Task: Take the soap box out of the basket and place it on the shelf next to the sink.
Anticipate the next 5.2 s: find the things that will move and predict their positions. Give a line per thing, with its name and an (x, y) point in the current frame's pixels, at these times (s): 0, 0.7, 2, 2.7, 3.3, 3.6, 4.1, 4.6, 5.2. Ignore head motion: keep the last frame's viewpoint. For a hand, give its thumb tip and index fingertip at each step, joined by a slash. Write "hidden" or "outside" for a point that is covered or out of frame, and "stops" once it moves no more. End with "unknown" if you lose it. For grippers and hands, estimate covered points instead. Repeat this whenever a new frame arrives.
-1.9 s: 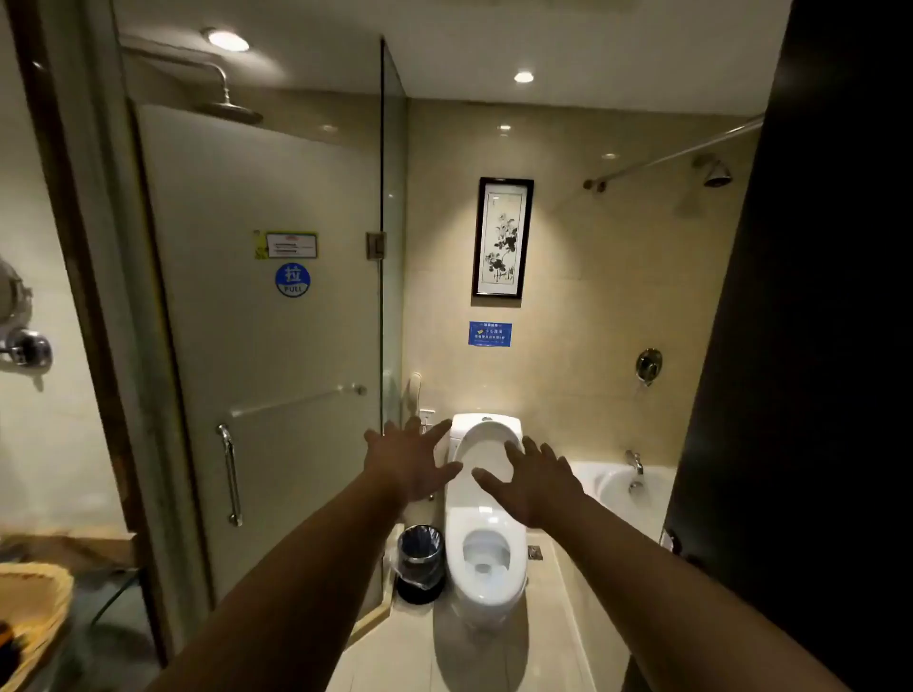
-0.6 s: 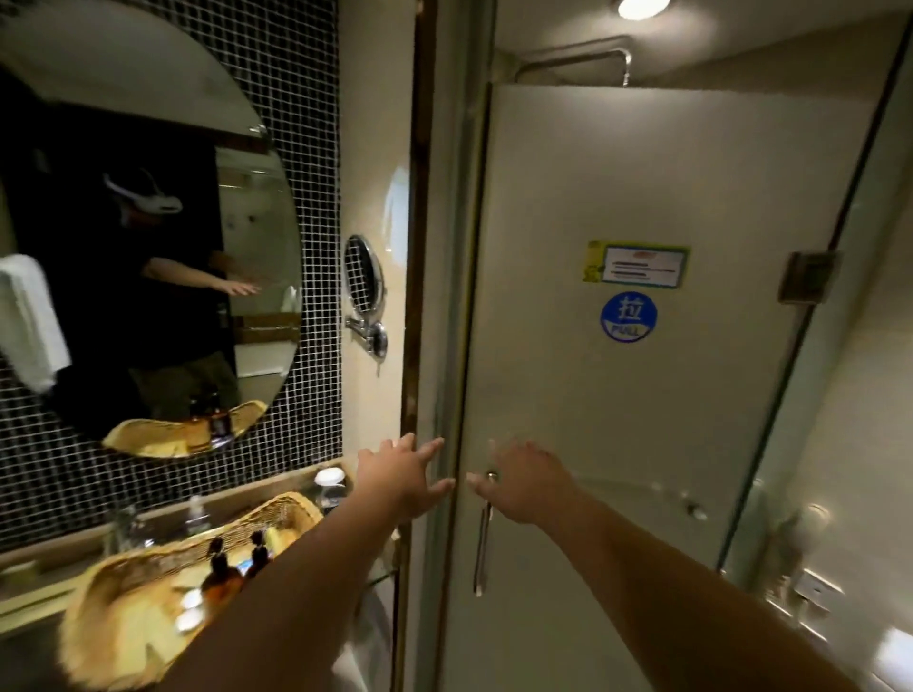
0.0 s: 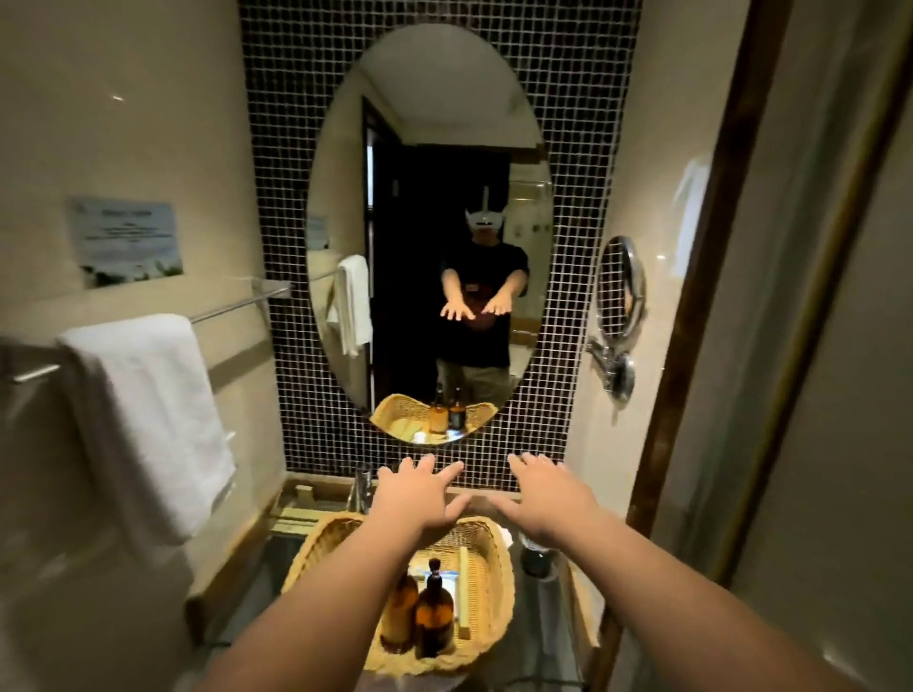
small tan cardboard box: hidden (381, 529) (398, 576) (389, 559) (345, 478) (304, 462) hidden hidden hidden
small tan cardboard box: hidden hidden (415, 581) (413, 550) (374, 482) (336, 466) (317, 478) hidden hidden
left hand: (468, 493)/(459, 456) (383, 492)/(378, 471) (394, 577)/(401, 555) (388, 553)/(389, 536) (340, 478)/(347, 468) (299, 466)/(307, 457) (289, 484)/(289, 480) (295, 489)/(296, 477) (294, 510)/(298, 486)
right hand: (488, 491)/(510, 450) (405, 484)/(418, 465) (423, 587)/(418, 561) (417, 546)/(420, 529) (380, 473)/(378, 464) (342, 457)/(338, 449) (321, 474)/(320, 471) (326, 488)/(330, 494) (320, 495)/(325, 493)

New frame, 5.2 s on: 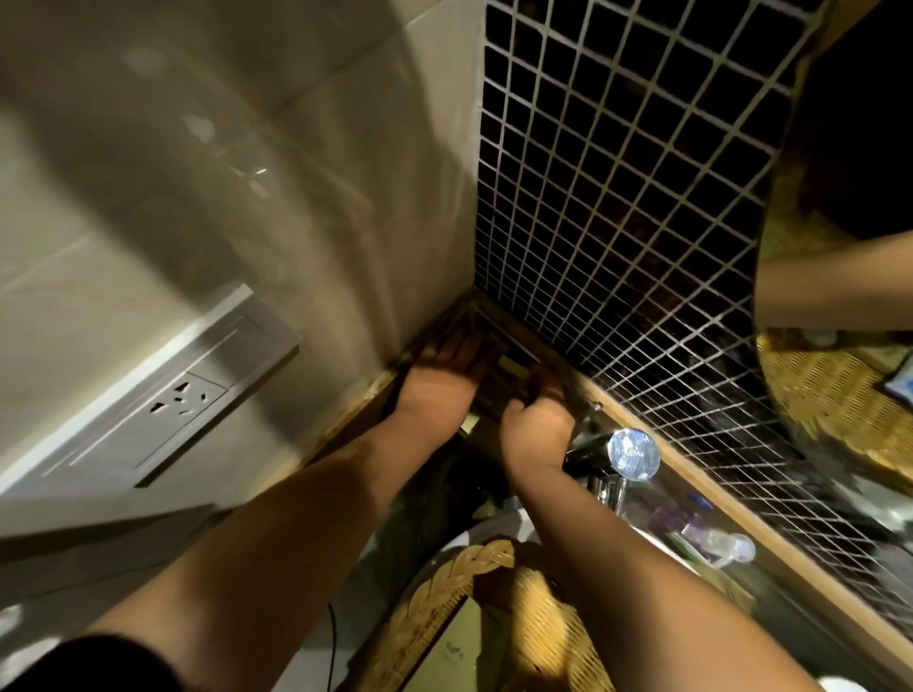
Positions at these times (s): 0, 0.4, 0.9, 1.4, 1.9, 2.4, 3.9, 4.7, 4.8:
small tan cardboard box: outside outside outside outside outside outside outside (507, 407) (507, 384)
left hand: (467, 388)/(492, 336) (464, 418)/(479, 371) (471, 410)/(476, 371) (482, 406)/(479, 351) (475, 410)/(478, 346) (623, 595)/(605, 523) outside (471, 409)/(470, 368) (461, 405)/(468, 349)
right hand: (521, 398)/(536, 384) (509, 410)/(525, 396) (490, 409)/(513, 355) (479, 412)/(512, 356) (494, 417)/(533, 362) (672, 584)/(724, 496) outside (515, 433)/(516, 390) (518, 408)/(516, 373)

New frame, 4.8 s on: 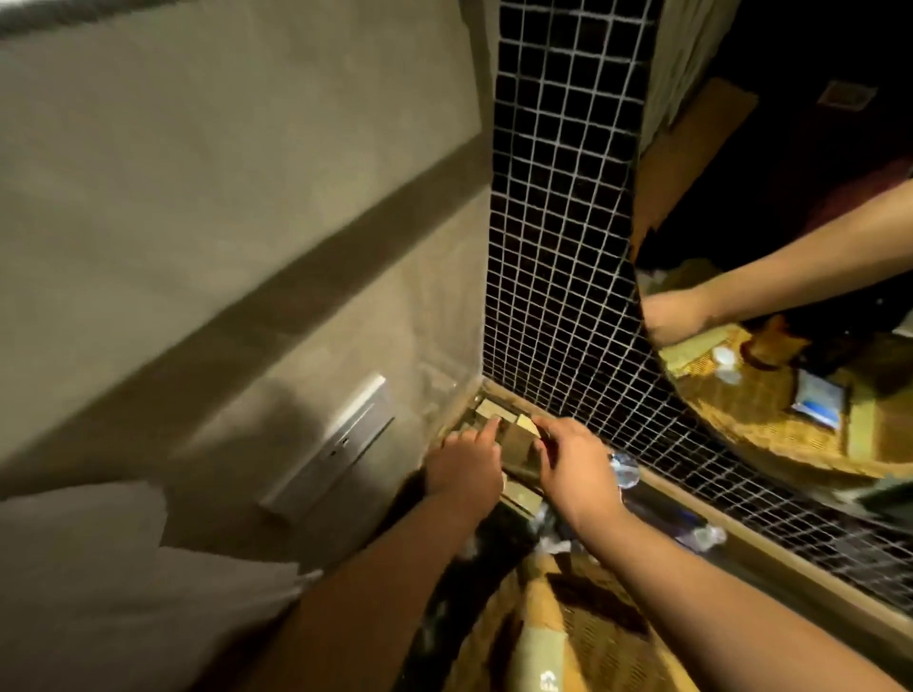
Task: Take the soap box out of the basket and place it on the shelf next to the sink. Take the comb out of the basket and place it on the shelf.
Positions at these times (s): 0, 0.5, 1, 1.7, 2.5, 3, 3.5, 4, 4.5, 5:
round white soap: outside outside outside outside outside outside outside (680, 671) (873, 660) (868, 687)
left hand: (496, 453)/(493, 414) (491, 466)/(488, 458) (498, 470)/(498, 417) (513, 469)/(501, 423) outside/(598, 650) outside outside outside/(708, 685) outside/(900, 652) outside
right hand: (538, 442)/(531, 420) (519, 449)/(520, 433) (505, 453)/(511, 428) (531, 472)/(538, 428) (612, 682)/(595, 615) outside outside outside outside outside

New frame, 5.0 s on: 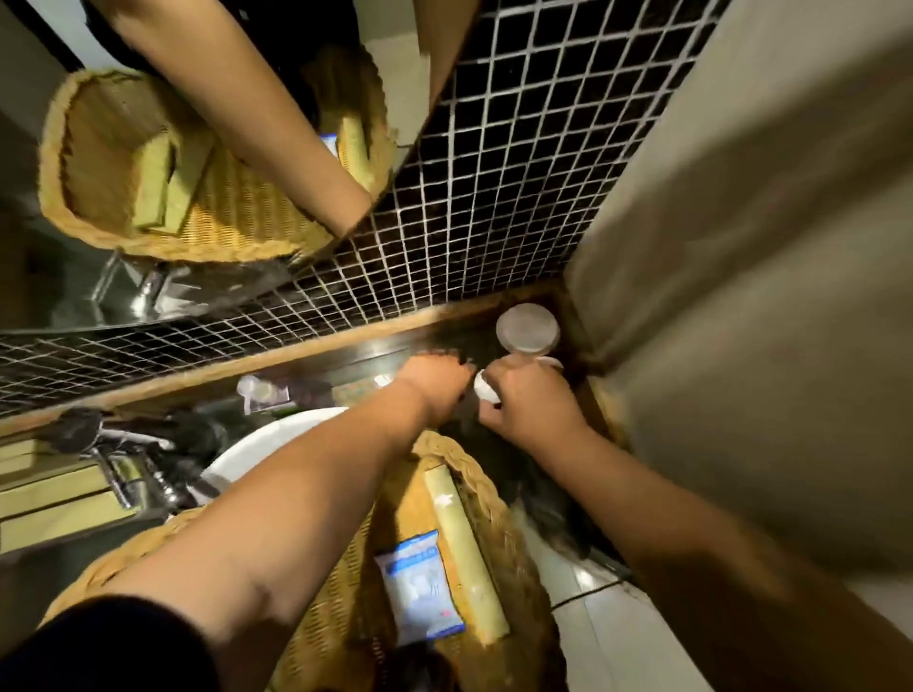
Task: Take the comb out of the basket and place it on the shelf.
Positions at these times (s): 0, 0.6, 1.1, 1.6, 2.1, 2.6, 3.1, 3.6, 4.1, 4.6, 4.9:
round white soap: (438, 380) (469, 386) (469, 384) (440, 383) hidden hidden hidden hidden hidden hidden hidden
round white soap: (486, 385) (500, 384) (498, 382) (465, 382) (449, 385) hidden hidden hidden (457, 379) stops
long tan cardboard box: (465, 554) (465, 554) (465, 554) (465, 554) (465, 554) (465, 554) (465, 554) (465, 554) (462, 542) (459, 531) (397, 545)
left hand: (461, 397)/(467, 373) (462, 403)/(472, 379) (460, 400)/(461, 386) (442, 395)/(445, 362) (395, 406)/(412, 385) (393, 410)/(410, 382) (387, 387)/(384, 357) (404, 483)/(387, 418) (399, 561)/(406, 505) (418, 543)/(462, 498) (370, 543)/(388, 513)
right hand: (482, 398)/(485, 373) (498, 394)/(499, 372) (498, 394)/(497, 376) (458, 392)/(462, 375) (446, 404)/(448, 385) (459, 398)/(445, 375) (432, 378)/(449, 338) (408, 485)/(431, 399) (436, 571)/(416, 502) (462, 586)/(450, 537) (423, 577)/(411, 535)

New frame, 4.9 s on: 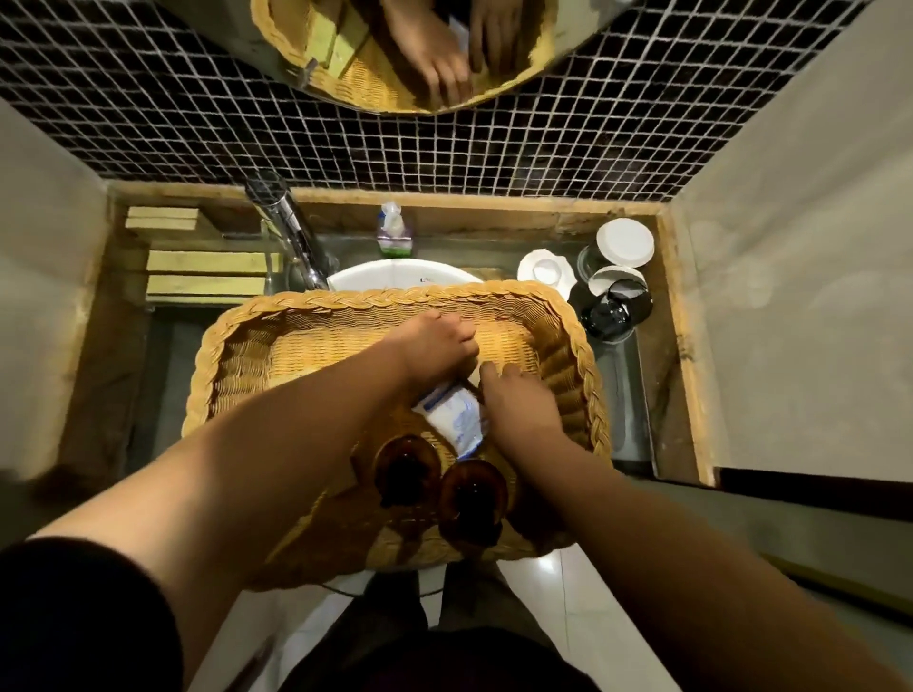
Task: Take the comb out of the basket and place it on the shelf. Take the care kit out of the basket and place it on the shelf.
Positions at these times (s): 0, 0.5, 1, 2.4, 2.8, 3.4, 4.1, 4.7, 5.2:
long tan cardboard box: (473, 376) (385, 369) (262, 254) (198, 261) (199, 260) (174, 252) (200, 259) stops
blue and white packet: (454, 418) (454, 418) (454, 418) (454, 418) (454, 418) (454, 418) (454, 418) (454, 418) (430, 411)
left hand: (452, 367)/(470, 351) (344, 392)/(356, 351) (173, 277)/(228, 221) (166, 268)/(172, 242) (174, 293)/(178, 269) (178, 284)/(157, 250) (239, 311)/(209, 260) (403, 365)/(388, 336) (422, 414)/(411, 370)
right hand: (493, 402)/(489, 369) (421, 387)/(415, 364) (338, 281)/(271, 240) (245, 269)/(218, 249) (237, 268)/(236, 261) (216, 267)/(204, 231) (306, 260)/(323, 217) (445, 362)/(429, 320) (451, 414)/(448, 390)

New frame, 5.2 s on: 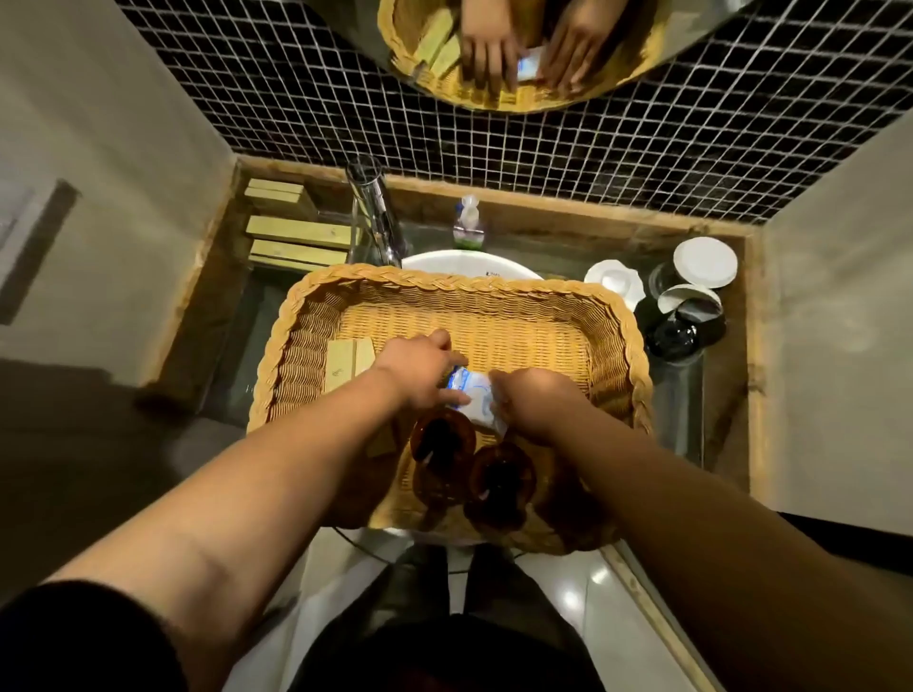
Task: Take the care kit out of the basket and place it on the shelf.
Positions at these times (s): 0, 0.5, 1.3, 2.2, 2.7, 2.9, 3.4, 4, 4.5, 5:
blue and white packet: (476, 398) (487, 398) (441, 272) (281, 121) (297, 131) (299, 145) (331, 182) (318, 191) (319, 192) (292, 182)
left hand: (468, 398)/(465, 356) (481, 377)/(468, 369) (438, 216)/(425, 207) (258, 82)/(268, 80) (273, 117)/(290, 108) (270, 140)/(288, 118) (319, 182)/(313, 182) (307, 233)/(312, 193) (307, 243)/(312, 199) (287, 232)/(283, 169)
right hand: (496, 402)/(497, 381) (492, 404)/(509, 375) (453, 263)/(469, 215) (288, 115)/(289, 77) (303, 126)/(305, 103) (305, 161)/(300, 117) (312, 250)/(333, 180) (317, 240)/(332, 181) (321, 235)/(333, 188) (302, 232)/(309, 168)

